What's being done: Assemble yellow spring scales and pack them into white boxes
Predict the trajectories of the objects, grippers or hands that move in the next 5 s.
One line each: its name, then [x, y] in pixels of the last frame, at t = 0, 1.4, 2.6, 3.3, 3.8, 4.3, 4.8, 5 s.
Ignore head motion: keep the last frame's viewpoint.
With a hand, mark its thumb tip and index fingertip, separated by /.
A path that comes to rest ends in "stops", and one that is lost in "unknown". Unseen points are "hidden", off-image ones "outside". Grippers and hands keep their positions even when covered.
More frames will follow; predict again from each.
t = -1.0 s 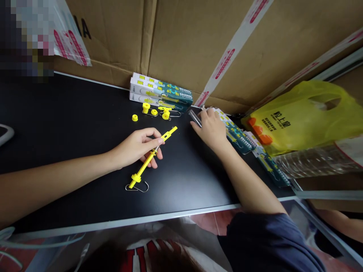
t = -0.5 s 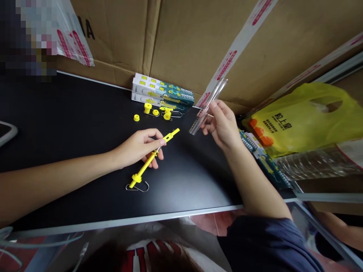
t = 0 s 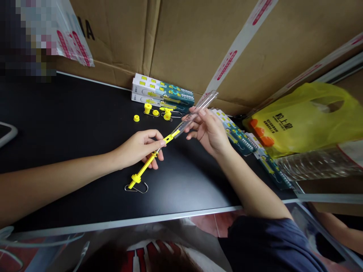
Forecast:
yellow scale rod with spring and hook: [151, 158] [152, 149] [168, 144] [199, 120] [197, 119] stops
clear plastic scale tube: [195, 115] [185, 122] [193, 120] [229, 98] [230, 98] [227, 99] [231, 98] [231, 101]
left hand: [167, 143]/[162, 147] [159, 144]/[158, 138] [167, 142]/[170, 123] [173, 151]/[172, 152] [169, 150]/[162, 144] [166, 144]/[164, 150] [166, 144]/[161, 149] [164, 143]/[161, 151]
right hand: [199, 108]/[192, 110] [191, 116]/[186, 117] [173, 145]/[174, 134] [202, 118]/[205, 109] [200, 115]/[204, 110] [198, 117]/[203, 110] [201, 112]/[205, 111] [199, 114]/[203, 110]

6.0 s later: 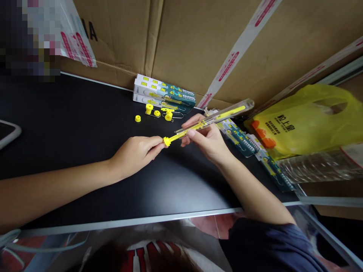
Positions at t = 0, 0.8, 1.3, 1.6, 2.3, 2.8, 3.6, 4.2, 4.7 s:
yellow scale rod with spring and hook: [202, 125] [205, 132] [201, 135] [200, 131] [190, 136] [167, 105] [164, 125] [155, 114] [155, 115]
clear plastic scale tube: [215, 119] [205, 131] [201, 134] [200, 131] [192, 136] [168, 105] [164, 125] [155, 114] [155, 115]
left hand: [163, 145]/[162, 153] [163, 147]/[159, 151] [161, 150]/[158, 153] [163, 148]/[160, 150] [166, 146]/[160, 149] [150, 121]/[150, 131] [142, 105]/[136, 122] [131, 94]/[127, 111] [129, 96]/[128, 111]
right hand: [186, 130]/[185, 127] [173, 145]/[180, 140] [170, 150]/[177, 144] [173, 143]/[174, 137] [174, 142]/[172, 132] [180, 129]/[180, 126] [180, 129]/[190, 126] [191, 124]/[198, 121] [189, 128]/[197, 123]

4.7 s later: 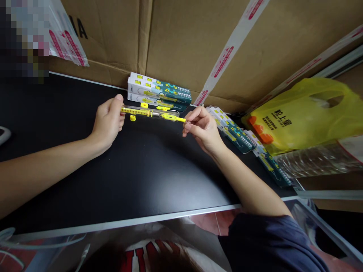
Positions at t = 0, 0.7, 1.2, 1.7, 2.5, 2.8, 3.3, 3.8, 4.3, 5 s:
yellow scale rod with spring and hook: [150, 114] [152, 117] [157, 116] [161, 119] [154, 107] [155, 111] [157, 114] [160, 120] [160, 122] [161, 125]
clear plastic scale tube: [150, 114] [152, 117] [157, 116] [161, 119] [156, 107] [156, 110] [157, 114] [160, 120] [160, 122] [161, 125]
yellow cylindrical end cap: [164, 114] [164, 114] [164, 114] [164, 114] [164, 114] [164, 114] [180, 113] [201, 110] [199, 113] [193, 117]
left hand: [121, 95]/[121, 110] [125, 98]/[123, 115] [132, 105]/[128, 118] [142, 120]/[149, 120] [147, 120]/[146, 119] [149, 121]/[148, 119] [150, 124]/[149, 121] [152, 129]/[151, 124] [152, 130]/[151, 126] [154, 133]/[153, 127]
right hand: [183, 126]/[191, 121] [181, 127]/[187, 122] [183, 121]/[187, 118] [189, 115]/[191, 115] [184, 119]/[183, 112] [172, 127]/[167, 119] [168, 115]/[165, 112] [206, 111]/[202, 108] [203, 115]/[200, 109] [196, 120]/[193, 113]

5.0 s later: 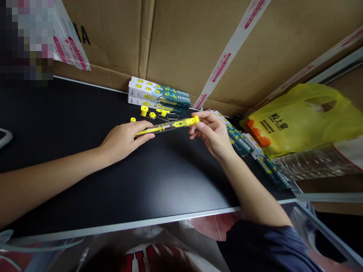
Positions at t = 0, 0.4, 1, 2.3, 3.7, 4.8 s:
yellow scale rod with spring and hook: [162, 128] [161, 129] [162, 129] [160, 129] [156, 125] [152, 115]
clear plastic scale tube: [162, 128] [161, 129] [162, 129] [160, 129] [156, 125] [152, 115]
yellow cylindrical end cap: [193, 121] [191, 123] [191, 124] [185, 125] [180, 129] [179, 112]
left hand: [154, 135]/[153, 130] [154, 135]/[154, 129] [154, 135]/[154, 130] [155, 137]/[152, 131] [150, 129]/[148, 120] [144, 119]/[140, 114]
right hand: [196, 124]/[193, 117] [195, 124]/[192, 120] [193, 131]/[195, 120] [189, 127]/[190, 123] [184, 132]/[187, 128] [167, 115]/[165, 113]

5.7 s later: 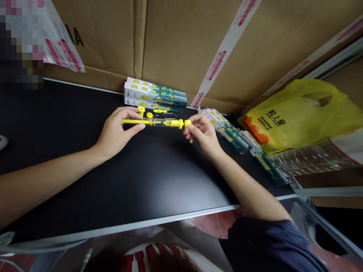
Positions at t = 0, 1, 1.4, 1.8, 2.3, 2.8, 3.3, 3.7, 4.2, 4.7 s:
yellow cylindrical end cap: [178, 123] [178, 128] [178, 128] [179, 127] [179, 128] [178, 129] stops
small yellow adjusting nut: [188, 123] [184, 129] [185, 129] [185, 129] [186, 128] [185, 130] stops
right hand: [187, 124]/[189, 123] [184, 126]/[187, 134] [185, 126]/[186, 132] [186, 126]/[186, 132] [183, 132]/[188, 128] [184, 129]/[186, 133] [184, 128]/[185, 136] [185, 128]/[186, 136] stops

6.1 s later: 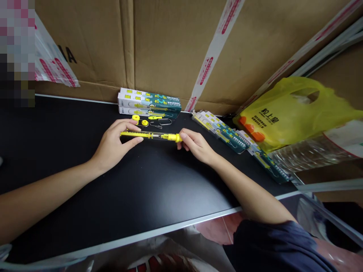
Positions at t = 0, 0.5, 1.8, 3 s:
yellow scale rod with spring and hook: [150, 135] [150, 135] [161, 132] [154, 130]
clear plastic scale tube: [150, 135] [150, 135] [161, 132] [153, 130]
yellow cylindrical end cap: [174, 138] [173, 137] [185, 131] [179, 133]
small yellow adjusting nut: [181, 138] [180, 138] [193, 131] [187, 134]
left hand: [142, 137]/[139, 132] [142, 138]/[139, 132] [140, 135]/[130, 143] [137, 129]/[128, 133]
right hand: [180, 134]/[180, 145] [179, 136]/[179, 137] [182, 134]/[183, 129] [185, 136]/[189, 131]

